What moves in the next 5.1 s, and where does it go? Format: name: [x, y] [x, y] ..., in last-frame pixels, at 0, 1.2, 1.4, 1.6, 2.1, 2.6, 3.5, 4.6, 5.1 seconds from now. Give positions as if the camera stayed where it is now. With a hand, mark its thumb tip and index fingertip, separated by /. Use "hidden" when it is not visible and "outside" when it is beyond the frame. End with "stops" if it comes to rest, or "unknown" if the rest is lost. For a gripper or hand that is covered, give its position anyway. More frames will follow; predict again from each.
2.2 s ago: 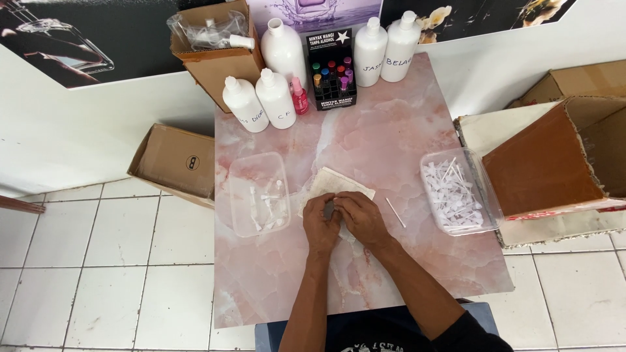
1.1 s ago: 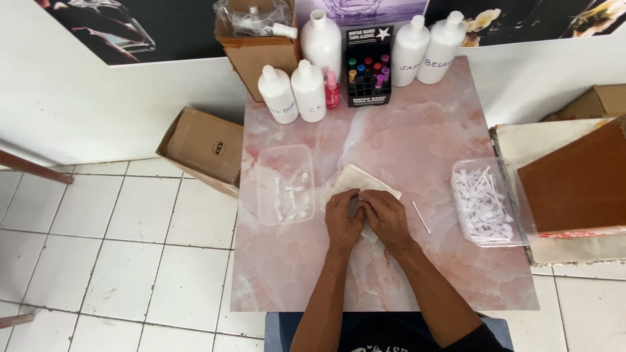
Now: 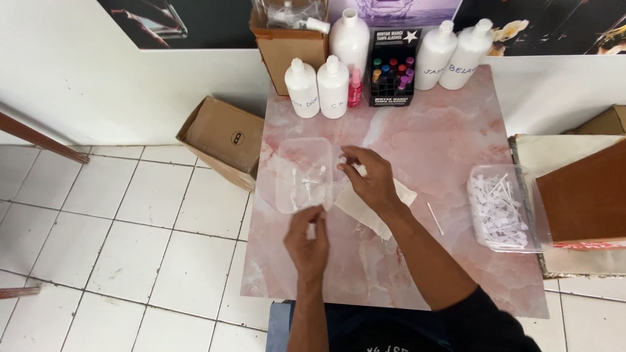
small clear vial with white top: [345, 161] [299, 166] stops
left hand: [322, 214]/[322, 206] [290, 177]/[294, 171] [291, 175]/[293, 169] [285, 177]/[294, 170] [280, 178]/[293, 166] [276, 177]/[287, 165] [405, 189]/[411, 182] outside outside
right hand: [340, 165]/[342, 150] [299, 162]/[295, 160] [311, 158]/[312, 161] [311, 160]/[316, 169] [312, 170]/[315, 178] [314, 171]/[306, 175] [409, 192]/[406, 187] outside outside

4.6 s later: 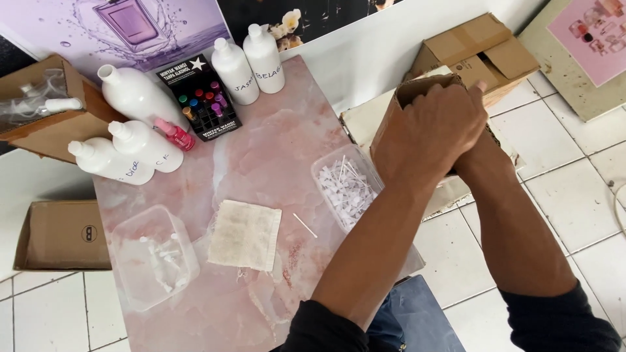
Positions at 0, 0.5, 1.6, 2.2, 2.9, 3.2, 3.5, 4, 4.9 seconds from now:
small clear glass vial: hidden hidden [354, 150] [236, 239] [237, 242] [236, 243] [237, 244] [238, 244] [231, 250]
left hand: [483, 87]/[460, 112] [463, 93]/[452, 109] [373, 154]/[364, 131] [246, 235]/[239, 224] [241, 243]/[231, 234] [242, 242]/[231, 235] [241, 242]/[230, 238] [240, 243]/[229, 238] [236, 246]/[228, 239]
right hand: [415, 129]/[422, 110] [427, 129]/[424, 108] [355, 137]/[358, 129] [238, 234]/[232, 236] [246, 242]/[239, 241] [244, 241]/[237, 241] [244, 241]/[239, 242] [245, 241]/[240, 241] [246, 238]/[248, 228]

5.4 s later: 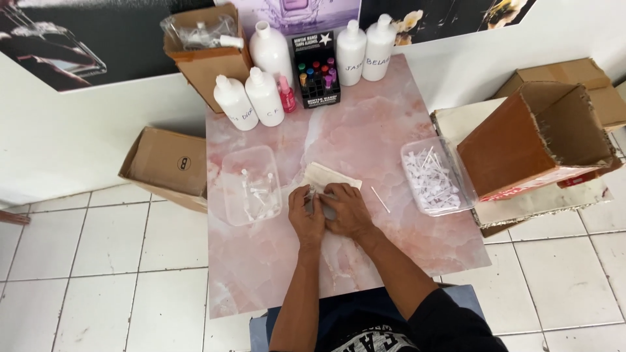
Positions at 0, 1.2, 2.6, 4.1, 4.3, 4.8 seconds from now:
cream cloth: [330, 182] [330, 201] stops
left hand: [315, 195]/[309, 187] [325, 198]/[326, 186] [322, 198]/[327, 187] [330, 197]/[329, 189] stops
right hand: [318, 217]/[318, 200] [333, 188]/[328, 192] [333, 197]/[329, 185] [333, 185]/[331, 186] [334, 184]/[330, 185] [327, 192]/[327, 189]

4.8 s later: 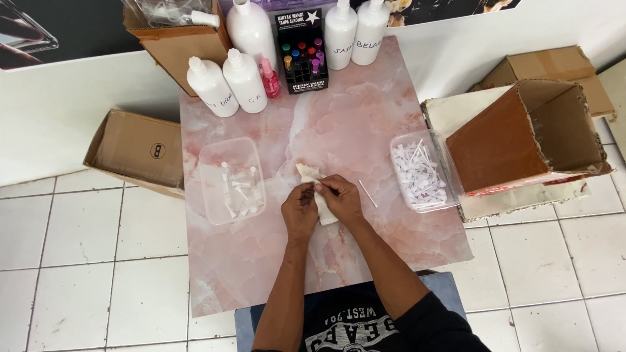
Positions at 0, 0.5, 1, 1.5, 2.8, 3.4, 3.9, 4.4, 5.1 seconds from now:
cream cloth: [320, 198] [320, 199] [322, 198] [320, 193] [323, 183] [326, 186] [325, 191] stops
right hand: [315, 186]/[315, 183] [315, 188]/[314, 185] [323, 186]/[318, 188] [323, 185]/[317, 186] [319, 193]/[319, 191] [333, 188]/[322, 184] [325, 189]/[324, 182] [328, 183]/[324, 181] [318, 197]/[322, 183]

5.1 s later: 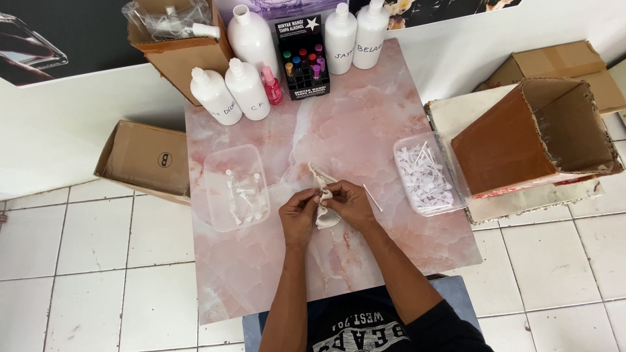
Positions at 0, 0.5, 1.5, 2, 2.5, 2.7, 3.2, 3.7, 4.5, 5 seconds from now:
cream cloth: [325, 198] [325, 198] [325, 204] [324, 199] [324, 199] [323, 198] [324, 200] [319, 196] [339, 192] [335, 206]
small clear glass vial: [319, 196] [319, 194] hidden hidden hidden hidden hidden hidden [306, 190] [320, 201]
left hand: [320, 196]/[315, 188] [320, 195]/[316, 188] [323, 197]/[318, 187] [322, 203]/[317, 189] [327, 203]/[325, 191] [323, 202]/[321, 190] [321, 201]/[318, 189] [322, 197]/[311, 186] [312, 195]/[300, 179] [319, 193]/[315, 192]
right hand: [318, 202]/[323, 188] [322, 197]/[320, 190] [331, 184]/[319, 186] [325, 191]/[337, 181] [327, 189]/[326, 190] [325, 186]/[334, 181] [327, 190]/[323, 188] [322, 189]/[319, 186] [355, 185]/[348, 184] [333, 202]/[329, 190]

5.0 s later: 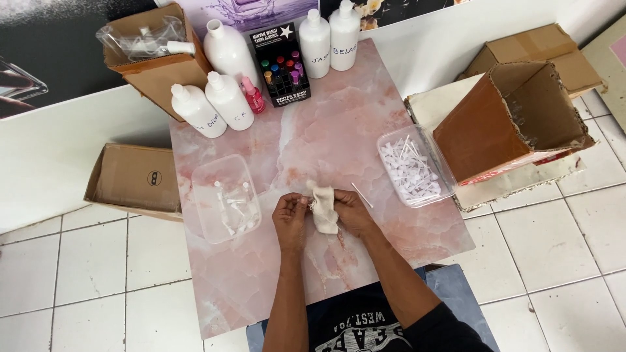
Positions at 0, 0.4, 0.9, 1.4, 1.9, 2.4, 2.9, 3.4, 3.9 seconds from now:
left hand: [306, 196]/[302, 195] [307, 200]/[306, 202] [305, 197]/[309, 196] [313, 203]/[319, 192] [312, 203]/[311, 195] [314, 206]/[310, 196] [313, 205]/[308, 196] [314, 207]/[310, 193] [302, 202]/[294, 190]

